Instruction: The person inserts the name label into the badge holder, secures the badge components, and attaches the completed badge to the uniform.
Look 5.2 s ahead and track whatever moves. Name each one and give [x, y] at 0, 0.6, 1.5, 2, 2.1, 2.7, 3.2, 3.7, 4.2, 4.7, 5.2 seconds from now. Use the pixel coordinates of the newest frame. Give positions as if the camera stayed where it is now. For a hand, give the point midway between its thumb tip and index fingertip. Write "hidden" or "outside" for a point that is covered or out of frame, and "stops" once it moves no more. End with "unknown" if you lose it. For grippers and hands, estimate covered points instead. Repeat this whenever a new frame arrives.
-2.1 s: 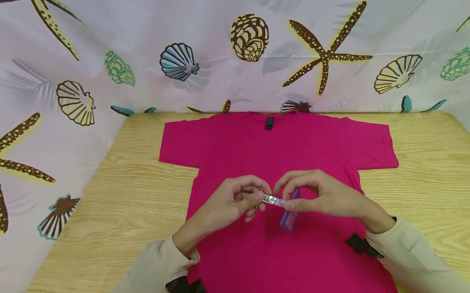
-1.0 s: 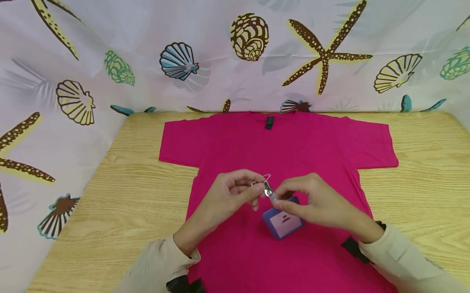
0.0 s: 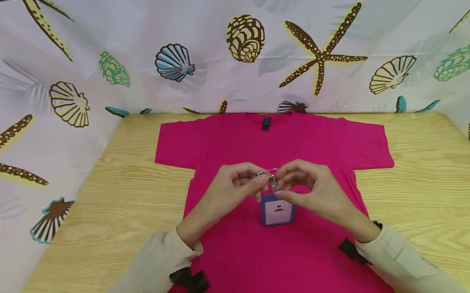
blue ID badge holder with clip and safety pin: [278, 210] [278, 209] [278, 209] [275, 212] [275, 212] [282, 206] [283, 201] [282, 202] [284, 206] [284, 207] [290, 207]
left hand: [253, 177] [257, 169] [255, 166] [255, 166] [255, 167] [265, 163] [266, 157] stops
right hand: [261, 183] [263, 180] [259, 185] [259, 185] [258, 184] [271, 161] [274, 156] [272, 158] [273, 160] [276, 158] [278, 156]

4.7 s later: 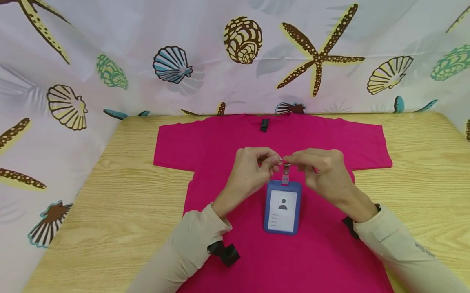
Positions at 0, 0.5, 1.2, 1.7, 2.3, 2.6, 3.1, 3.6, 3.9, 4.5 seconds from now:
blue ID badge holder with clip and safety pin: [283, 208] [289, 208] [303, 203] [308, 203] [306, 202] [309, 203] [314, 201] [315, 199] stops
left hand: [263, 160] [265, 161] [271, 153] [268, 155] [273, 153] [269, 149] [279, 150] stops
right hand: [274, 159] [276, 157] [288, 148] [291, 150] [288, 149] [291, 153] stops

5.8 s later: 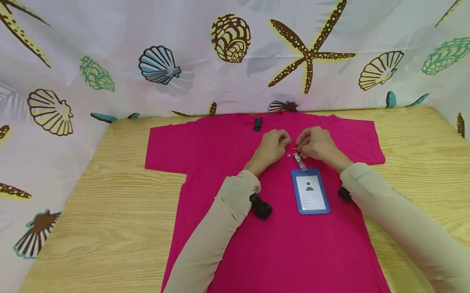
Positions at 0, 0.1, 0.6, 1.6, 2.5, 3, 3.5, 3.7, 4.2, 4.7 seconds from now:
blue ID badge holder with clip and safety pin: [311, 191] [311, 191] [310, 192] [310, 192] [309, 192] [304, 190] stops
left hand: [273, 145] [271, 145] [270, 148] [270, 149] [269, 154] [267, 151] stops

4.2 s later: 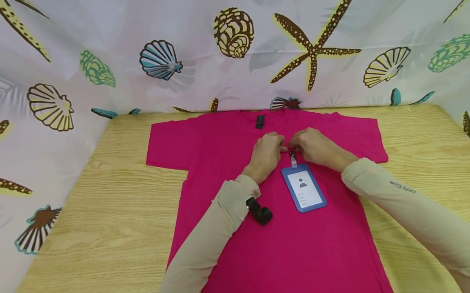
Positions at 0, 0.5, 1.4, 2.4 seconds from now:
blue ID badge holder with clip and safety pin: [304, 188] [303, 187] [302, 187] [294, 189]
right hand: [276, 148] [276, 149] [282, 146] [279, 168]

